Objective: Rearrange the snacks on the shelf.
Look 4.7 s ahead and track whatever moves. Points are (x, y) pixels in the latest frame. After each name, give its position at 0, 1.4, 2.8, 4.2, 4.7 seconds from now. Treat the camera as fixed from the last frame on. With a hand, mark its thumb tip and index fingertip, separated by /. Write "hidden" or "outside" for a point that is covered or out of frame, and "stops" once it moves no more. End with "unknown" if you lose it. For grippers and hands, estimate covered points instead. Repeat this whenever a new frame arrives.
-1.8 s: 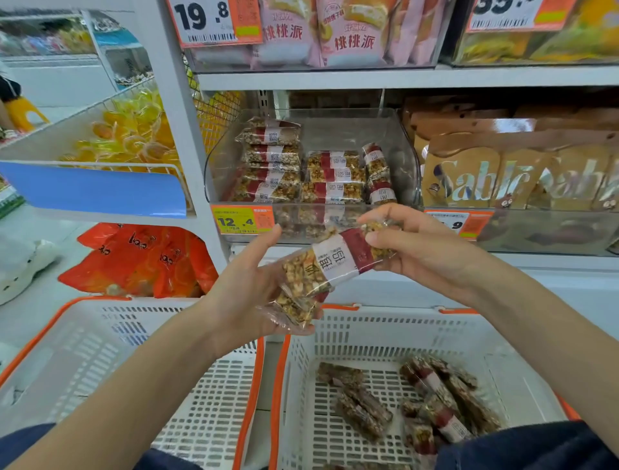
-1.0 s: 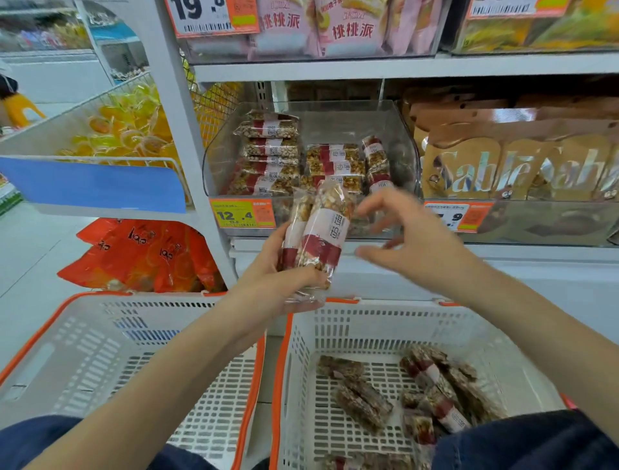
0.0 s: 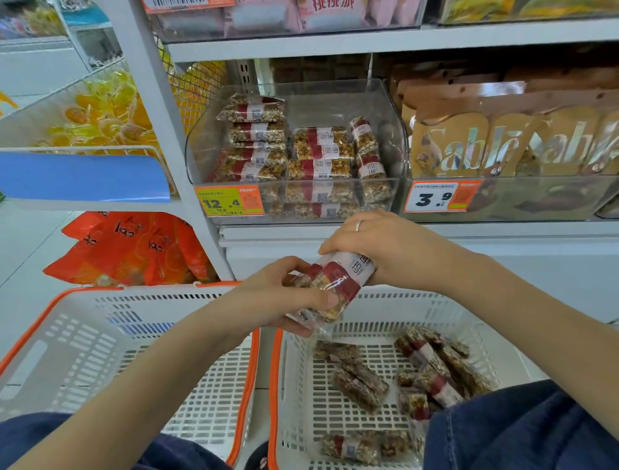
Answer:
nut bar with red and white label: (342, 278) (314, 252) (246, 126) (243, 117) (252, 118)
nut bar with red and white label: (308, 289) (313, 280) (246, 145) (245, 144) (251, 143)
left hand: (335, 302)/(327, 278) (287, 243)/(316, 267) (243, 197)/(231, 190) (247, 199)/(237, 192) (332, 341)/(331, 344)
right hand: (344, 282)/(317, 248) (341, 284)/(302, 227) (254, 145)/(245, 111) (266, 140)/(260, 110) (402, 343)/(402, 328)

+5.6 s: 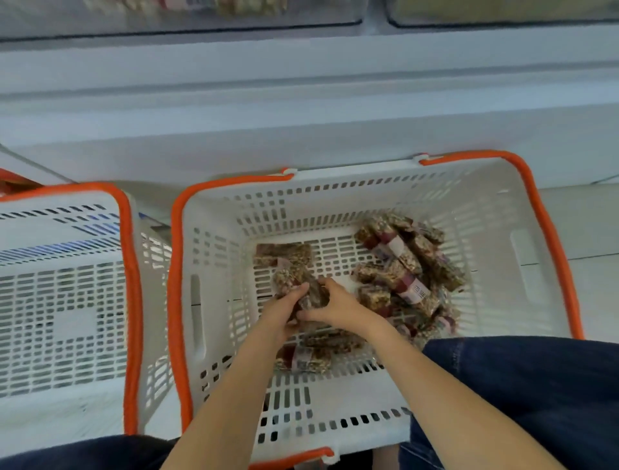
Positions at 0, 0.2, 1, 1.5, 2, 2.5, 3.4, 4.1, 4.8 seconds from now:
nut bar with red and white label: (288, 291) (286, 292) hidden outside (6, 78) hidden hidden hidden hidden
right hand: (296, 309)/(313, 278) (310, 297)/(312, 279) unknown

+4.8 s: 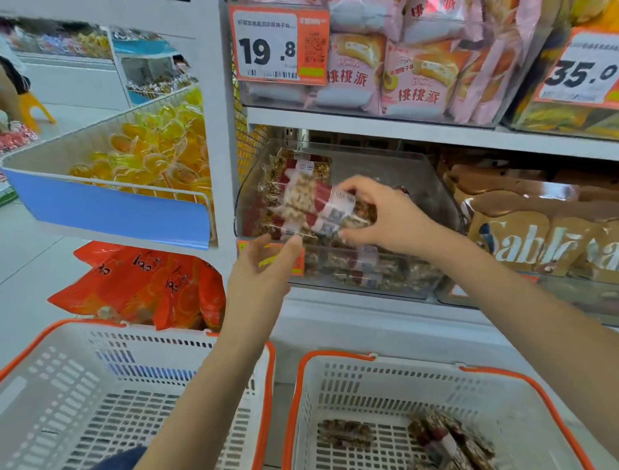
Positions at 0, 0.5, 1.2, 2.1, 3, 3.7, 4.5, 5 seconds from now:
nut bar with red and white label: (315, 222) (290, 216) stops
nut bar with red and white label: (326, 202) (292, 196) stops
nut bar with red and white label: hidden hidden hidden outside outside (410, 358) (401, 308) (389, 348)
nut bar with red and white label: hidden hidden hidden hidden outside (430, 319) (425, 273) (411, 301)
left hand: (298, 237)/(280, 234) (299, 286)/(288, 269) (309, 280)/(299, 258) (357, 356)/(358, 345) outside (383, 336)/(391, 326) (405, 331)/(401, 295) (358, 281)/(400, 304)
right hand: (336, 233)/(330, 192) (297, 216)/(293, 177) (294, 209)/(295, 181) (415, 407)/(411, 383) outside (428, 346)/(428, 313) (423, 307)/(433, 263) (431, 316)/(407, 287)

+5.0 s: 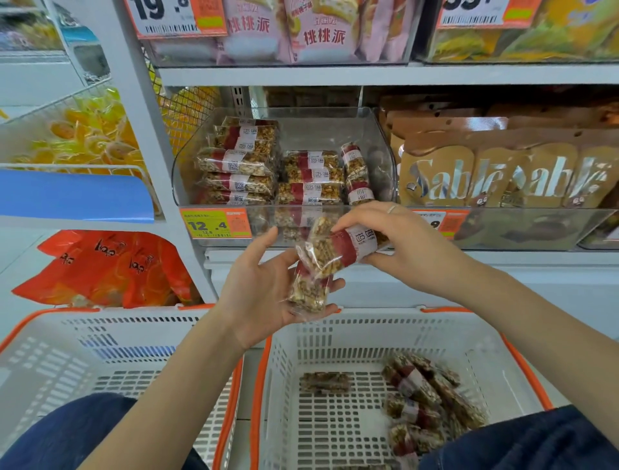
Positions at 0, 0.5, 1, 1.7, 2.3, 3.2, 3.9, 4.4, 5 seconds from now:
nut bar with red and white label: (309, 284) (309, 299) (259, 179) (225, 181) (219, 180) (227, 184) stops
nut bar with red and white label: (345, 245) (332, 295) (276, 160) (234, 172) (225, 172) stops
nut bar with red and white label: outside outside outside outside outside outside outside (348, 421) (292, 276)
nut bar with red and white label: (414, 439) (414, 439) (414, 439) (414, 439) (414, 439) (414, 439) (394, 443) (392, 411) (374, 290)
left hand: (282, 228)/(331, 248) (337, 321)/(336, 285) (212, 211)/(213, 223) (218, 238)/(220, 222) (229, 238)/(232, 229) (333, 385)/(336, 376) outside/(348, 452) (346, 436)/(333, 413) (312, 301)/(297, 299)
right hand: (360, 255)/(332, 230) (341, 292)/(307, 265) (279, 201)/(290, 181) (229, 195)/(233, 163) (238, 182)/(239, 164) (430, 397)/(419, 361) (380, 465)/(391, 439) (378, 403)/(378, 400) (362, 292)/(350, 280)

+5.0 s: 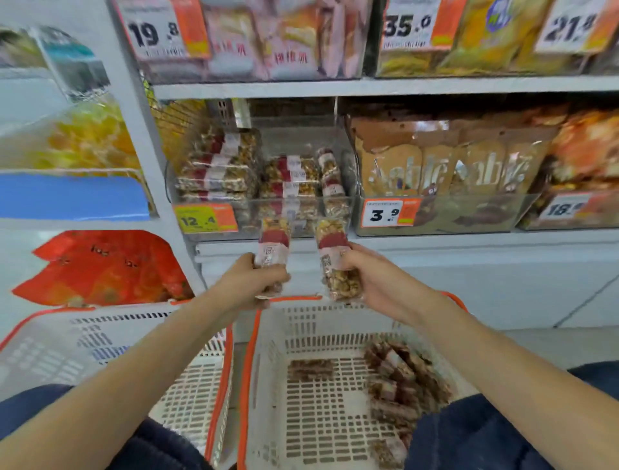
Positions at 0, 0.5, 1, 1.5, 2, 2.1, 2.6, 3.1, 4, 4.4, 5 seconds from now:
nut bar with red and white label: (272, 254) (286, 213) (262, 204) (256, 227) (291, 138) (292, 137) (287, 151) (286, 150) (290, 155) stops
nut bar with red and white label: (337, 258) (312, 204) (292, 208) (270, 219) (296, 124) (294, 124) (283, 138) (282, 135) hidden hidden hidden
left hand: (290, 276)/(277, 274) (291, 219)/(291, 204) (287, 228)/(275, 213) (277, 208)/(259, 208) (272, 217)/(266, 211) (273, 220)/(264, 207) (279, 214)/(276, 203) (279, 214)/(276, 206) (351, 383)/(351, 377) (373, 364)/(357, 348) (373, 358)/(366, 353)
right hand: (331, 265)/(321, 255) (308, 199)/(299, 186) (269, 228)/(277, 201) (262, 247)/(273, 214) (295, 151)/(305, 130) (295, 147)/(304, 120) (287, 156)/(285, 131) (285, 148)/(285, 125) (405, 351)/(401, 337) (397, 375)/(400, 342) (396, 357)/(399, 352)

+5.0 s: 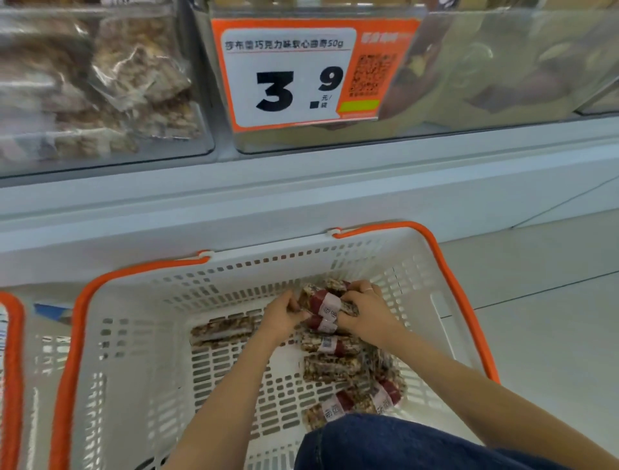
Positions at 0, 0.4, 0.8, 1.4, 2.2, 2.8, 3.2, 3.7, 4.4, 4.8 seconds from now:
pair of nut bars with red and white labels: (325, 310) (285, 277) hidden hidden outside outside outside outside outside outside
left hand: (307, 311)/(296, 309) (233, 267)/(252, 270) unknown
right hand: (336, 311)/(341, 298) (324, 268)/(307, 255) unknown

